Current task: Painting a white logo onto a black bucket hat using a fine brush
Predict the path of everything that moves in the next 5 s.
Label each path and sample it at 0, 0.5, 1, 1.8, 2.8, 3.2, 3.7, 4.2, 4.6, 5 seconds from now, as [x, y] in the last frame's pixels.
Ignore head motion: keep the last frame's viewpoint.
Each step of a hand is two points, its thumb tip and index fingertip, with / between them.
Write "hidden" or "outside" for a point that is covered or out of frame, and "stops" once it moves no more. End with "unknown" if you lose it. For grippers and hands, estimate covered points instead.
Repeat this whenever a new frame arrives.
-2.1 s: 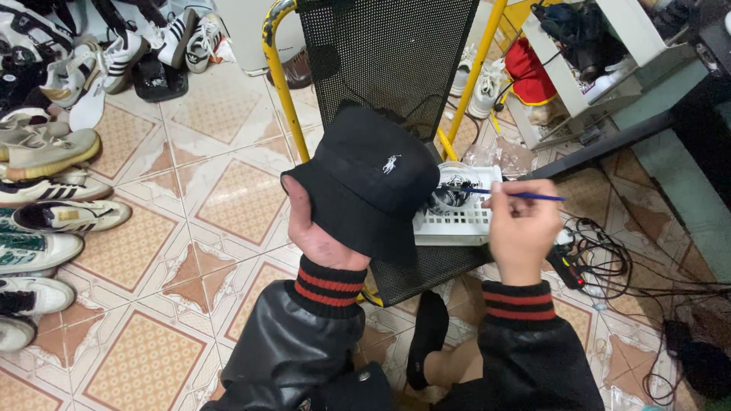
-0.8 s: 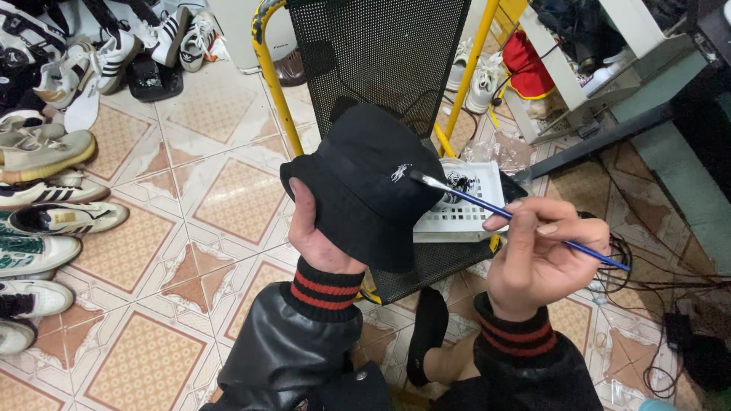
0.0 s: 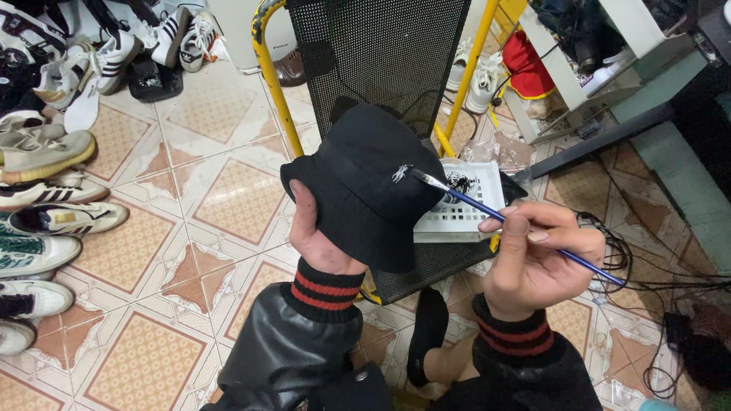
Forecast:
black bucket hat: [365, 185] [368, 185] [346, 180] [365, 198] [379, 199] [381, 200] [379, 201] [380, 201] [378, 200] [367, 187]
blue paintbrush: [517, 226] [529, 225] [558, 199] [506, 188] [522, 211] [505, 213] [508, 222] [506, 225] [511, 225] [494, 188]
left hand: [295, 185]/[337, 147] [295, 186]/[341, 146] [267, 178]/[324, 132] [319, 161]/[364, 152] [344, 168]/[381, 156] [345, 165]/[382, 156] [342, 163]/[384, 156] [340, 162]/[385, 155] [332, 162]/[377, 152] [308, 154]/[357, 132]
right hand: [517, 211]/[549, 242] [531, 207]/[558, 240] [556, 183]/[575, 201] [499, 180]/[507, 184] [523, 190]/[542, 217] [496, 191]/[520, 224] [492, 198]/[518, 233] [489, 202]/[514, 237] [507, 202]/[532, 231] [477, 182]/[485, 190]

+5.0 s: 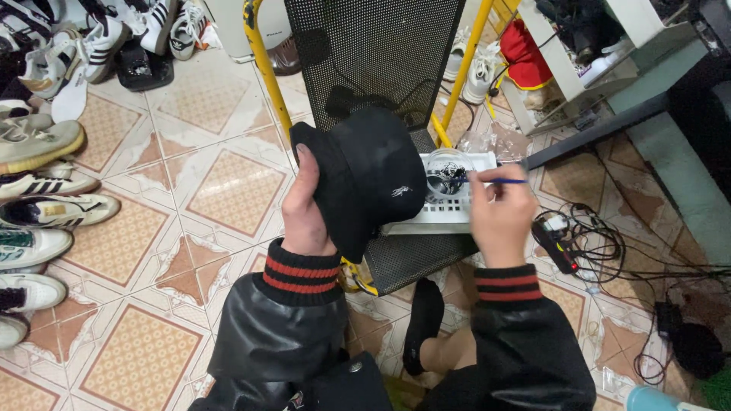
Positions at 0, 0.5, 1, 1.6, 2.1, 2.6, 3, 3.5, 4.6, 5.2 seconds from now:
black bucket hat: [363, 178] [365, 188] [369, 193] [374, 193] [375, 193] [374, 193] [374, 193] [373, 193] [375, 193] [364, 187]
blue paintbrush: [491, 179] [492, 178] [537, 187] [501, 206] [501, 218] [501, 221] [496, 214] [504, 214] [509, 216] [488, 181]
left hand: [303, 145]/[353, 122] [317, 150]/[359, 134] [331, 149]/[383, 140] [340, 148]/[378, 141] [345, 144]/[387, 141] [337, 154]/[370, 143] [340, 142]/[382, 140] [336, 142]/[384, 142] [332, 153]/[367, 143] [326, 141]/[368, 135]
right hand: [475, 173]/[482, 181] [475, 169]/[484, 179] [549, 177]/[568, 196] [494, 185]/[508, 218] [490, 191]/[504, 227] [486, 198]/[513, 231] [481, 189]/[502, 226] [482, 188]/[503, 230] [500, 189]/[522, 224] [476, 177]/[481, 183]

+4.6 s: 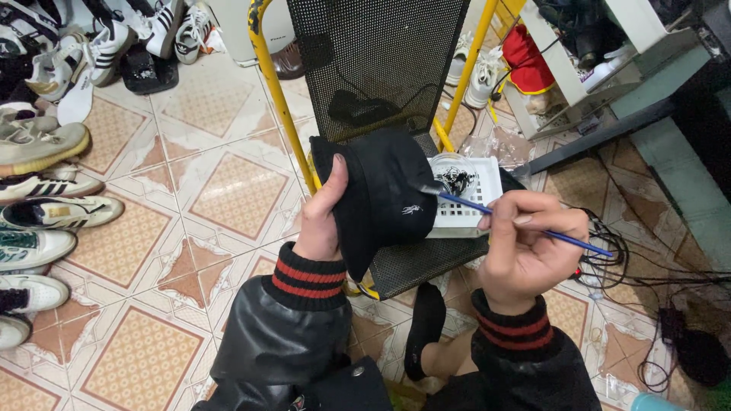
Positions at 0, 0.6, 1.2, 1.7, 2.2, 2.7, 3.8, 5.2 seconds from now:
blue paintbrush: [512, 220] [491, 185] [498, 184] [525, 192] [509, 195] [504, 201] [503, 209] [513, 215]
right hand: [503, 193]/[524, 228] [478, 180]/[483, 186] [485, 177]/[492, 182] [538, 182]/[558, 202] [524, 182]/[540, 205] [513, 185]/[533, 211] [503, 191]/[524, 217] [504, 194]/[525, 226]

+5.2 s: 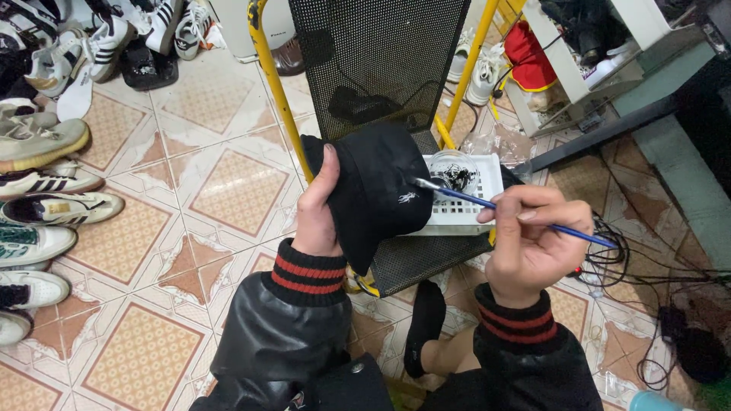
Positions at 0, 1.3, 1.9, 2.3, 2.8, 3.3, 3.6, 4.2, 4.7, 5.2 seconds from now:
blue paintbrush: [514, 212] [531, 183] [503, 191] [502, 192] [508, 194] [509, 197] [513, 199] [508, 200] [501, 202] [544, 188]
left hand: [328, 143]/[367, 135] [330, 139]/[376, 140] [335, 135]/[384, 139] [335, 133]/[386, 139] [327, 143]/[369, 139] [327, 139]/[374, 138] [327, 141]/[371, 138] [331, 136]/[383, 139] [328, 142]/[372, 138] [327, 144]/[371, 137]
right hand: [505, 191]/[526, 224] [550, 174]/[564, 194] [517, 174]/[534, 194] [515, 176]/[532, 195] [521, 178]/[539, 196] [517, 178]/[538, 200] [524, 181]/[543, 202] [516, 183]/[537, 206] [507, 183]/[528, 206] [552, 175]/[570, 197]

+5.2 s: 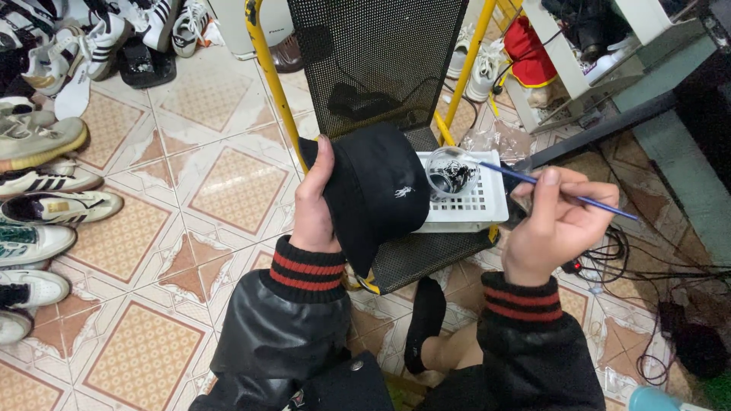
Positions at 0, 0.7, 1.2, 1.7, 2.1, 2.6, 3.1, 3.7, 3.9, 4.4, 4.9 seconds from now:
blue paintbrush: [544, 185] [487, 176] [505, 177] [503, 189] [497, 191] [498, 192] [504, 196] [534, 182] [505, 176] [494, 175] [547, 178]
left hand: [325, 141]/[370, 134] [315, 131]/[364, 133] [314, 132]/[369, 134] [319, 132]/[377, 133] [318, 132]/[373, 133] [320, 130]/[375, 132] [318, 135]/[372, 132] [315, 138]/[374, 133] [317, 132]/[375, 133] [310, 132]/[370, 131] [311, 136]/[380, 134]
right hand: [552, 171]/[570, 193] [468, 173]/[477, 180] [498, 165]/[505, 173] [515, 172]/[534, 190] [506, 176]/[526, 193] [505, 177]/[525, 195] [508, 180]/[529, 202] [544, 169]/[564, 188] [496, 163]/[504, 171] [480, 164]/[488, 175] [557, 165]/[574, 181]

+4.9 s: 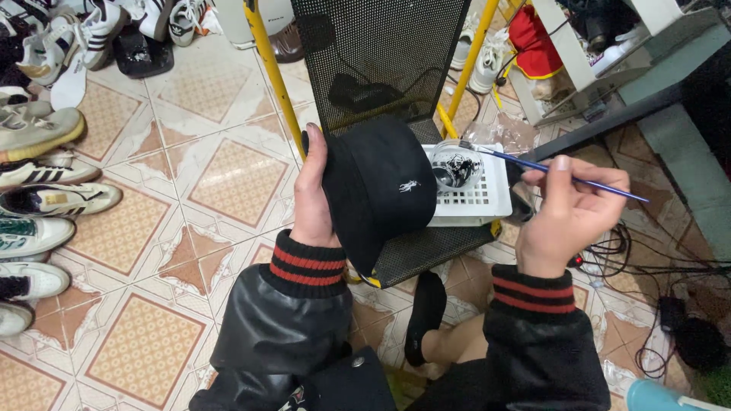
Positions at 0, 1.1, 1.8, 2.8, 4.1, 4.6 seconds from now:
black bucket hat: [370, 186] [375, 189] [374, 189] [372, 187] [352, 158] [351, 159]
blue paintbrush: [554, 172] [514, 186] [514, 188] [529, 188] [463, 215] [457, 220]
left hand: [312, 128]/[383, 127] [317, 128]/[388, 128] [317, 127]/[391, 127] [314, 127]/[389, 126] [298, 160]/[321, 128] [298, 166]/[322, 132]
right hand: [565, 158]/[582, 175] [518, 174]/[546, 188] [516, 173]/[546, 188] [531, 171]/[563, 191] [459, 211]/[486, 230] [451, 220]/[477, 239]

